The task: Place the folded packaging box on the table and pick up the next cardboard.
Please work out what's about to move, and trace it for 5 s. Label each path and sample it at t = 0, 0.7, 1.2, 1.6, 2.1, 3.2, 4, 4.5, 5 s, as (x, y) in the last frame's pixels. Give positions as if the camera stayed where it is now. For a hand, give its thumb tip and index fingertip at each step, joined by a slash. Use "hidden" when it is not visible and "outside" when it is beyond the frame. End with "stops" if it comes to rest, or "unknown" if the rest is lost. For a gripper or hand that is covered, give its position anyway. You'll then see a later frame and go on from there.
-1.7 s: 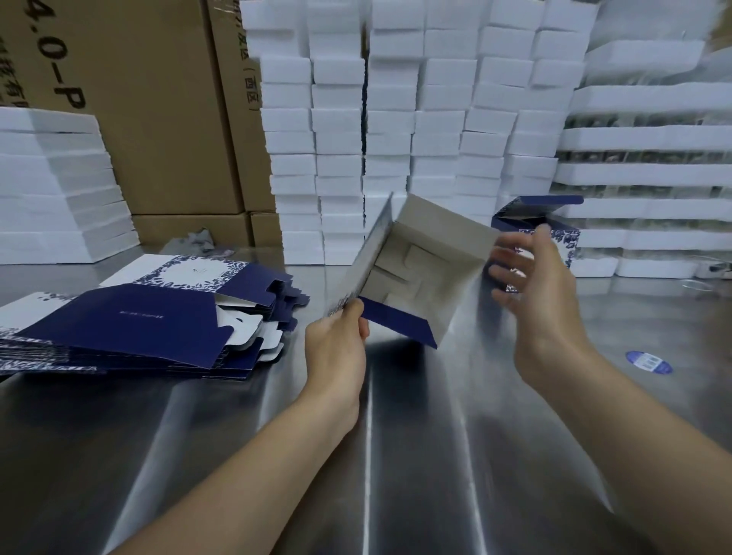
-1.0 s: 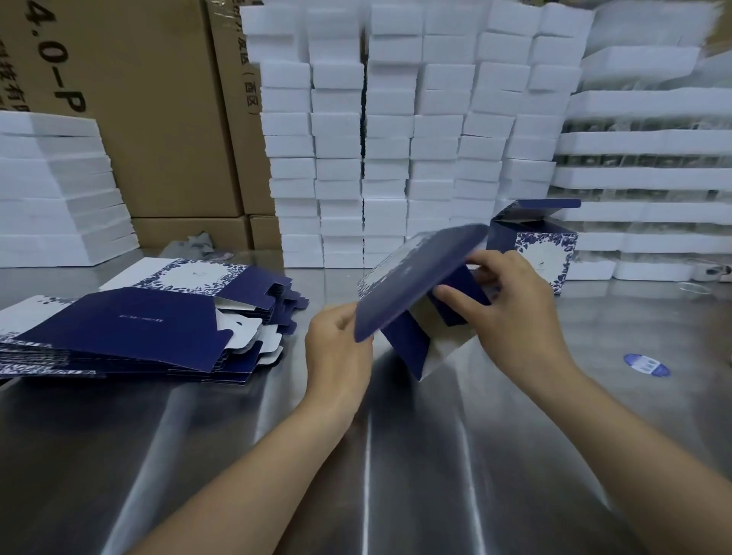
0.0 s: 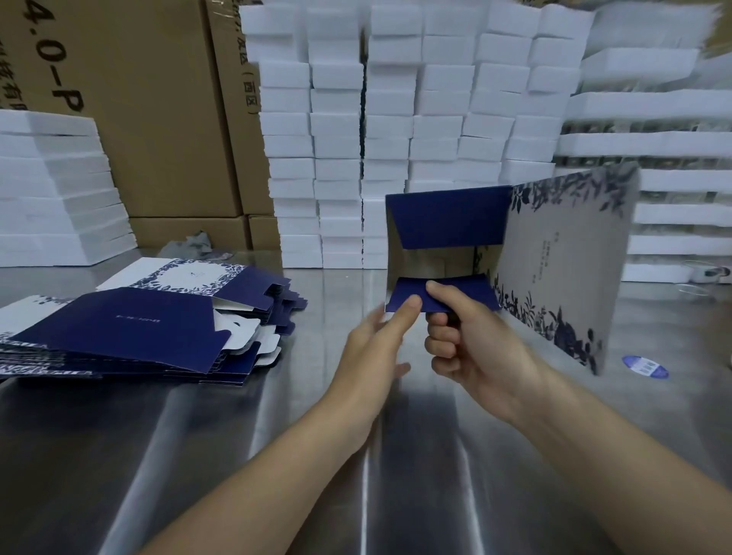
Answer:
navy floral packaging box: (457, 252) (421, 261) (437, 249) (433, 255) (415, 256) (401, 266) (413, 259) (398, 259) (386, 257)
left hand: (421, 298)/(394, 296) (387, 301)/(409, 349) (388, 299)/(395, 332) (382, 311)/(390, 332) (396, 302)/(408, 337) (399, 314)/(400, 349) (380, 312)/(379, 344) (394, 305)/(394, 340) (378, 302)/(375, 332)
right hand: (422, 286)/(440, 325) (393, 307)/(397, 343) (409, 299)/(404, 327) (412, 303)/(402, 329) (415, 303)/(409, 331) (413, 307)/(418, 336) (442, 291)/(437, 335) (436, 299)/(435, 333) (401, 297)/(407, 336)

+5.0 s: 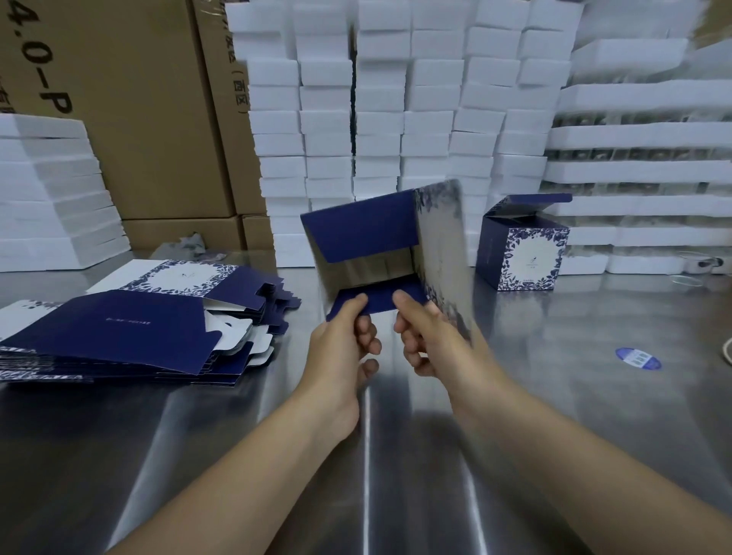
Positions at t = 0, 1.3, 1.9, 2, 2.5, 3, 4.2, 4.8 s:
navy floral packaging box: (375, 254) (396, 320) (393, 327) (393, 326) (390, 323) (388, 317) (396, 301) (387, 295)
left hand: (368, 300)/(365, 329) (351, 272)/(346, 264) (406, 302)/(405, 290) (408, 301)/(405, 290) (388, 300)/(390, 284) (365, 294)/(365, 278) (381, 313)/(381, 274) (384, 307)/(389, 306)
right hand: (391, 294)/(397, 333) (431, 274)/(435, 271) (418, 293)/(407, 290) (418, 297)/(407, 290) (418, 298)/(413, 287) (426, 295)/(425, 283) (419, 308)/(422, 273) (408, 311)/(401, 309)

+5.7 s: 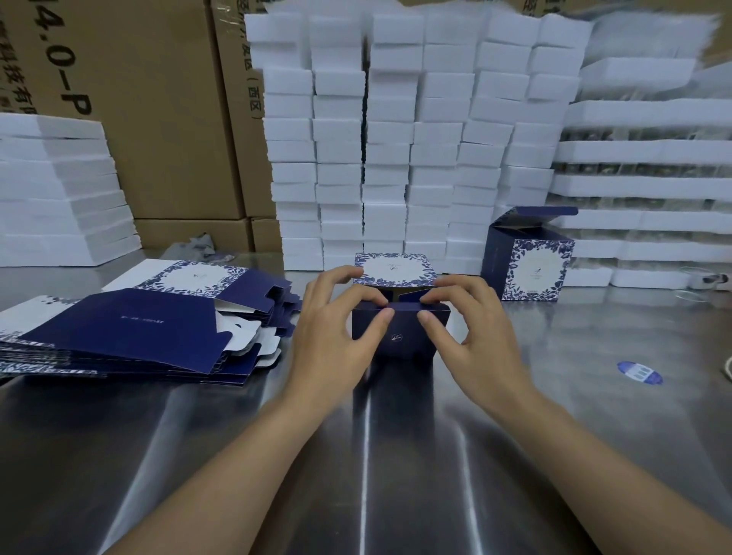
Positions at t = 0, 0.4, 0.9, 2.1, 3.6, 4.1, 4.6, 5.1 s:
navy floral packaging box: (396, 304) (397, 303) (397, 302) (395, 307) (345, 329) (345, 338) (354, 352) (443, 273)
left hand: (387, 311)/(384, 306) (379, 304)/(379, 310) (366, 303)/(370, 306) (336, 297)/(356, 303) (277, 231)/(317, 241) (339, 271)/(361, 271) (360, 273)/(374, 280) (355, 318)/(365, 325)
right hand: (426, 313)/(423, 304) (434, 309)/(432, 313) (437, 308)/(437, 314) (469, 326)/(453, 260) (376, 357)/(382, 286) (362, 378)/(391, 275) (374, 382)/(403, 286) (436, 286)/(471, 228)

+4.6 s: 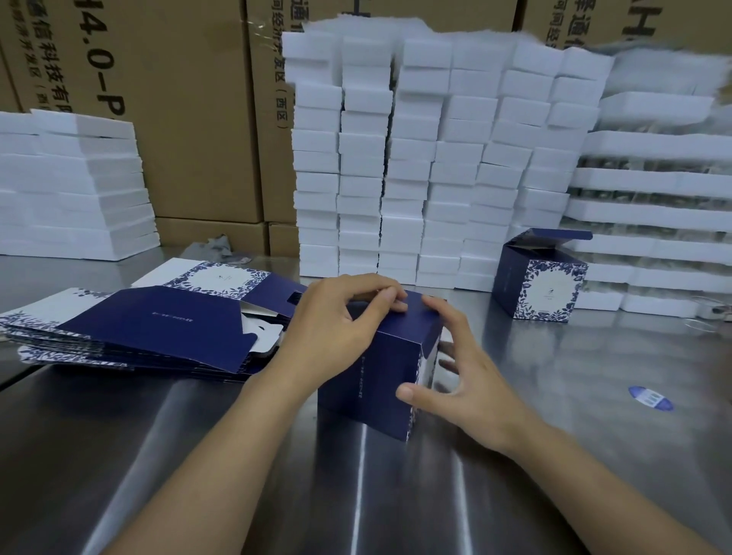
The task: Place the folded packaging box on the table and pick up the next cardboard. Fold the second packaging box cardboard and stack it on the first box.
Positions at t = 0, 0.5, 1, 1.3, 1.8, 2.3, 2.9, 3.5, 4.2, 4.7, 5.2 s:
navy floral packaging box: (380, 360) (464, 290) (544, 223) (557, 225) (550, 223) (563, 224) stops
navy floral box cardboard: (189, 303) (189, 303) (189, 303) (189, 303) (189, 303) (189, 303) (187, 297) (362, 221) (418, 276) (379, 270) (371, 271)
left hand: (389, 286)/(402, 293) (374, 328)/(385, 335) (371, 319)/(383, 340) (369, 316)/(384, 339) (367, 307)/(386, 329) (393, 335)/(369, 360) (374, 366)/(372, 348) (367, 303)/(379, 307) (353, 291)/(371, 298) (339, 277)/(384, 288) (317, 258)/(391, 274)
right hand: (398, 391)/(426, 300) (456, 302)/(492, 247) (522, 211)/(579, 178) (530, 223)/(588, 188) (528, 221)/(593, 181) (312, 273)/(314, 252) (250, 300)/(258, 262) (437, 242)/(433, 248) (441, 307)/(511, 254) (465, 330)/(444, 272) (431, 334)/(422, 285)

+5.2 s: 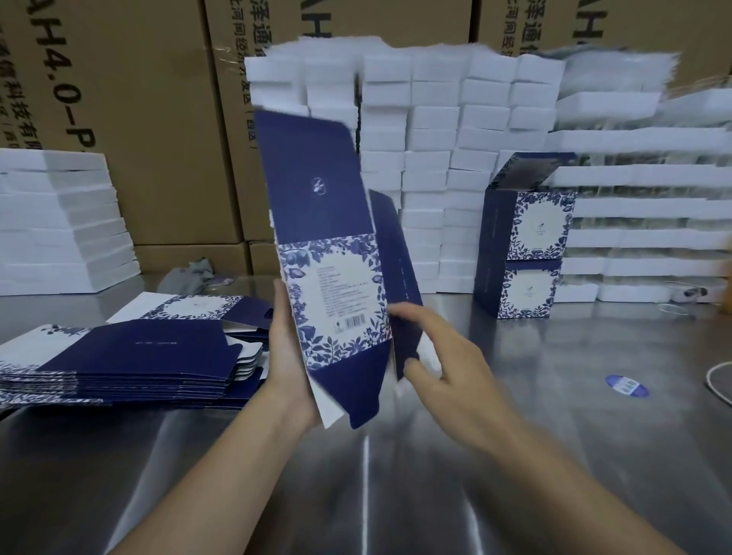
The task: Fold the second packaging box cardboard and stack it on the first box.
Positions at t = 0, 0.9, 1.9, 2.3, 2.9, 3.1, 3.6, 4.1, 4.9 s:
navy floral box cardboard: (341, 286) (425, 262) (385, 266) (411, 273) (402, 288) (388, 293) (396, 297) (398, 307) (387, 334)
left hand: (285, 278)/(361, 287) (387, 296)/(329, 244) (345, 293)/(325, 275) (332, 300)/(345, 300) (322, 295)/(331, 302) (316, 296)/(324, 300) (318, 291)/(330, 300) (318, 299)/(327, 304) (312, 289)/(336, 309)
right hand: (404, 343)/(391, 296) (402, 311)/(400, 292) (449, 287)/(448, 308) (486, 283)/(466, 289) (480, 299)/(467, 303) (467, 302)/(451, 316) (472, 300)/(461, 303) (473, 294)/(454, 299) (461, 299)/(442, 304)

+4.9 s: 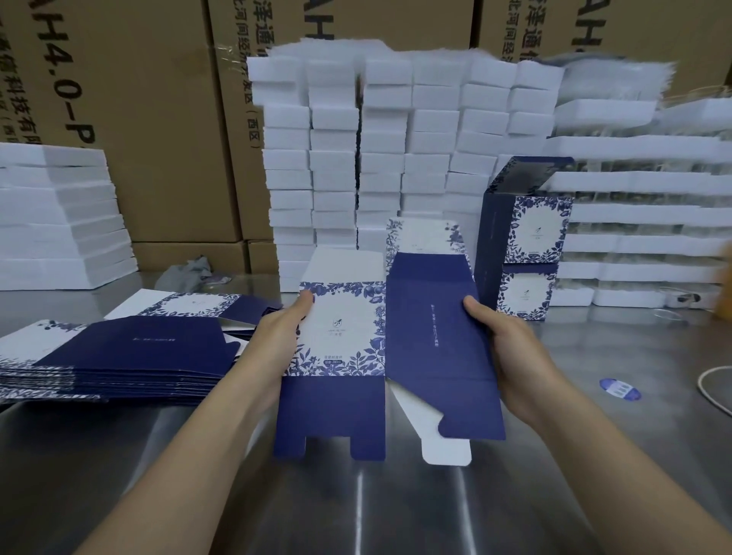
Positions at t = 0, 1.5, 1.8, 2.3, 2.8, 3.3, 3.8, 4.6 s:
navy floral box cardboard: (385, 334) (389, 297) (385, 315) (370, 304) (367, 314) (370, 313) (391, 315) (402, 307)
left hand: (312, 288)/(335, 309) (356, 294)/(337, 304) (359, 293)/(373, 317) (327, 290)/(361, 313) (359, 330)/(328, 287) (341, 300)/(343, 301) (331, 284)/(347, 312) (319, 336)/(355, 270)
right hand: (458, 301)/(440, 305) (454, 292)/(434, 303) (443, 282)/(419, 274) (404, 319)/(423, 298) (421, 324)/(423, 318) (407, 339)/(423, 324) (457, 313)/(469, 310) (492, 287)/(477, 271)

